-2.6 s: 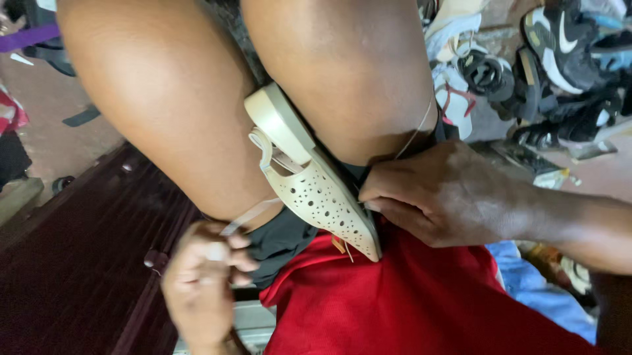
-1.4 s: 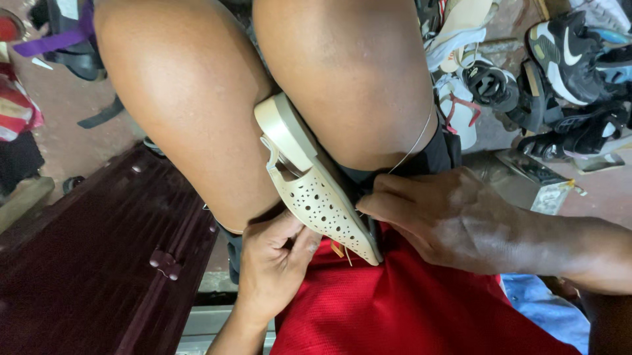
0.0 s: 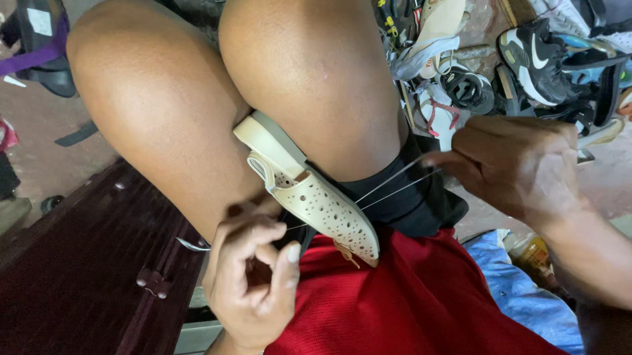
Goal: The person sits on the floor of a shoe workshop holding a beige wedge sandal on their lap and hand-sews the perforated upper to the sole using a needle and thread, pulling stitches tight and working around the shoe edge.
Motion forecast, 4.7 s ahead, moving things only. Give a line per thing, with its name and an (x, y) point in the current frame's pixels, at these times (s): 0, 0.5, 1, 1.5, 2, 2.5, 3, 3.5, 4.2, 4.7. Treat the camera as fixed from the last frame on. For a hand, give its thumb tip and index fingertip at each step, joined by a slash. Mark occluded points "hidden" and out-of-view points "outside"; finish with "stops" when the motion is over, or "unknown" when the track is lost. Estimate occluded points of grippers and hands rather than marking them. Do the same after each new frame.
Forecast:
beige perforated wedge sandal: (308, 191) (296, 187) (299, 193) (294, 192) (309, 198) (291, 196) (292, 194) (292, 197) (292, 197) (297, 195)
wooden-handled sewing awl: (434, 168) (440, 190) (447, 217) (432, 214) (418, 211) (364, 211) (361, 213) (347, 223) (375, 186) (382, 186)
white sewing thread: (390, 189) (391, 226) (387, 238) (388, 174) (369, 202) (264, 244) (361, 203) (395, 167) (349, 215) (351, 208)
left hand: (295, 235)/(278, 222) (373, 228)/(379, 211) (381, 254)/(386, 183) (388, 261)/(353, 173) (301, 249)/(301, 242) (226, 252)/(207, 297) (305, 236)/(292, 213) (298, 230)/(283, 254) (317, 240)/(317, 233) (323, 246)/(314, 228)
right hand: (424, 164)/(480, 165) (391, 246)/(420, 219) (412, 239)/(416, 232) (549, 77)/(541, 63) (410, 214)/(387, 179) (336, 250)/(332, 195) (358, 267)/(358, 164) (359, 256)/(363, 216) (360, 202)/(370, 212) (383, 195)/(381, 213)

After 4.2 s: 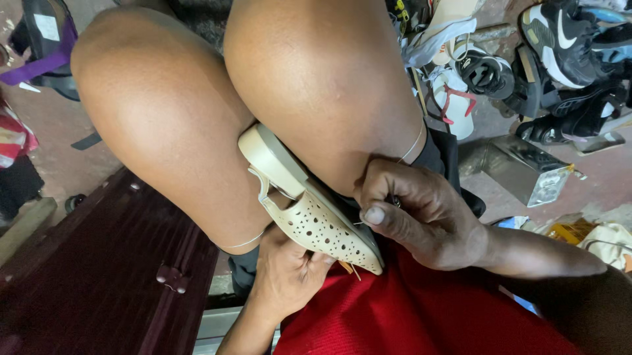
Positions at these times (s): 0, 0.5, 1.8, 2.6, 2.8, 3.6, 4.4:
wooden-handled sewing awl: (390, 198) (398, 198) (345, 221) (347, 227) (348, 228) (359, 221) (348, 228)
white sewing thread: (363, 223) (366, 220) (391, 175) (391, 175) (391, 175) (277, 275) (389, 181)
left hand: (331, 245)/(331, 238) (338, 254)/(329, 236) (331, 256)/(319, 226) (336, 241)/(331, 223) (325, 250)/(309, 235) (248, 248)/(246, 233) (309, 236)/(313, 232)
right hand: (375, 216)/(385, 223) (399, 209)/(397, 224) (383, 226)/(346, 211) (346, 221)/(355, 218) (359, 221)/(363, 221) (377, 221)/(362, 217) (387, 235)/(357, 218)

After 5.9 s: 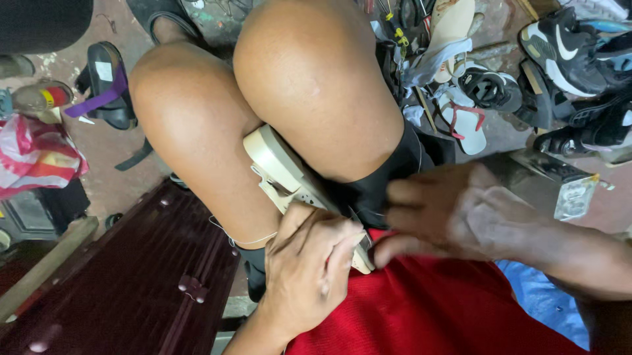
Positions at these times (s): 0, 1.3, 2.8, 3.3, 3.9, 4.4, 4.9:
beige perforated wedge sandal: (299, 192) (293, 193) (301, 203) (301, 203) (299, 201) (299, 220) (306, 231)
wooden-handled sewing awl: hidden hidden (344, 221) (388, 193) (363, 185) (339, 178) (351, 180)
white sewing thread: (355, 217) (355, 203) (393, 162) (347, 226) (400, 158) (343, 182) (363, 129)
left hand: (351, 236)/(353, 226) (364, 251)/(325, 191) (292, 231)/(285, 259) (312, 237)/(306, 221) (309, 244)/(295, 220) (308, 246)/(295, 246) (321, 255)/(308, 242)
right hand: (380, 254)/(400, 213) (409, 217)/(389, 188) (351, 253)/(352, 209) (379, 203)/(387, 220) (340, 208)/(354, 216) (301, 230)/(287, 148) (314, 225)/(309, 166)

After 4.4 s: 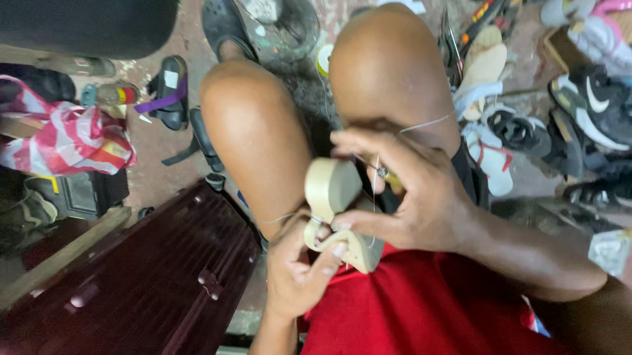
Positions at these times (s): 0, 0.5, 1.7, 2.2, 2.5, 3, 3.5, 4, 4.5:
beige perforated wedge sandal: (338, 212) (343, 223) (336, 231) (324, 240) (327, 239) (344, 222) (342, 216) (339, 216) (336, 215)
wooden-handled sewing awl: (383, 173) (391, 180) hidden (344, 269) (347, 265) (366, 239) (356, 234) (351, 231) hidden
white sewing thread: (378, 187) (402, 143) stops
left hand: (340, 242)/(327, 241) (353, 249)/(341, 236) (333, 243)/(323, 217) (316, 253)/(313, 220) (323, 252)/(314, 230) (339, 251)/(336, 214) (335, 254)/(337, 202) (339, 246)/(343, 218) (342, 245)/(344, 220)
right hand: (343, 216)/(343, 142) (352, 217)/(355, 164) (384, 213)/(373, 180) (390, 279)/(357, 271) (390, 276)/(357, 264) (403, 243)/(374, 234) (383, 236)/(363, 231) (373, 232)/(361, 227) (358, 232)/(364, 229)

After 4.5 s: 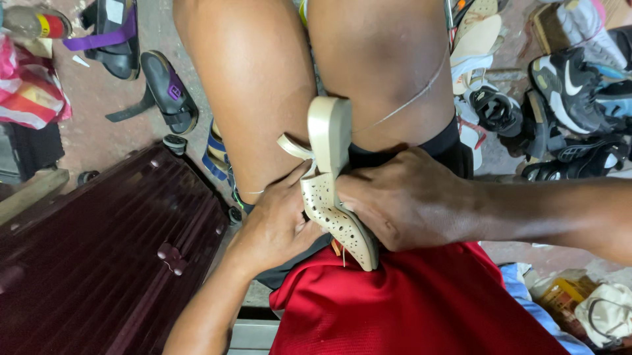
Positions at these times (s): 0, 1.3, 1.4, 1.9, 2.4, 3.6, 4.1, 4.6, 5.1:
beige perforated wedge sandal: (328, 184) (333, 176) (332, 177) (334, 177) (330, 174) (335, 167) (331, 155) (330, 151) (326, 172)
wooden-handled sewing awl: hidden (361, 196) (361, 197) (364, 197) (377, 191) (384, 203) (383, 201) stops
white sewing thread: (407, 103) (402, 110) (406, 107) (404, 114) (405, 111) (353, 213) (360, 199) (379, 176) (363, 197)
left hand: (332, 217)/(336, 190) (309, 210)/(321, 197) (314, 213)/(327, 200) (321, 215)/(328, 206) (316, 211)/(332, 189) (316, 223)/(320, 186) (383, 235)/(360, 148) (386, 231)/(358, 145) (307, 213)/(298, 223)
right hand: (353, 204)/(360, 200) (379, 201)/(366, 191) (381, 203)/(371, 197) (387, 211)/(381, 191) (373, 199)/(421, 189) (382, 213)/(382, 203) (402, 179)/(399, 168) (447, 193)/(435, 172) (360, 244)/(362, 164)

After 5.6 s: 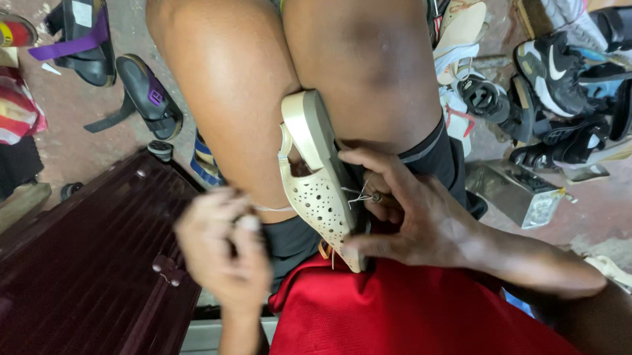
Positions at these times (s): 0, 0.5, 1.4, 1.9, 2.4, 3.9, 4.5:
wooden-handled sewing awl: (369, 197) (354, 199) (375, 171) (357, 189) (341, 203) (338, 201) hidden
white sewing thread: (354, 194) (348, 205) (294, 240) (354, 198) (414, 147) (414, 147) hidden
left hand: (248, 224)/(241, 216) (311, 216)/(309, 220) (319, 221)/(271, 243) (326, 209)/(313, 203) (308, 215)/(302, 200) (311, 218)/(314, 178) (321, 216)/(319, 173)
right hand: (355, 249)/(358, 155) (355, 250)/(360, 182) (355, 190)/(366, 204) (416, 164)/(382, 175) (387, 215)/(353, 198) (368, 202)/(347, 191) (353, 192)/(354, 192)

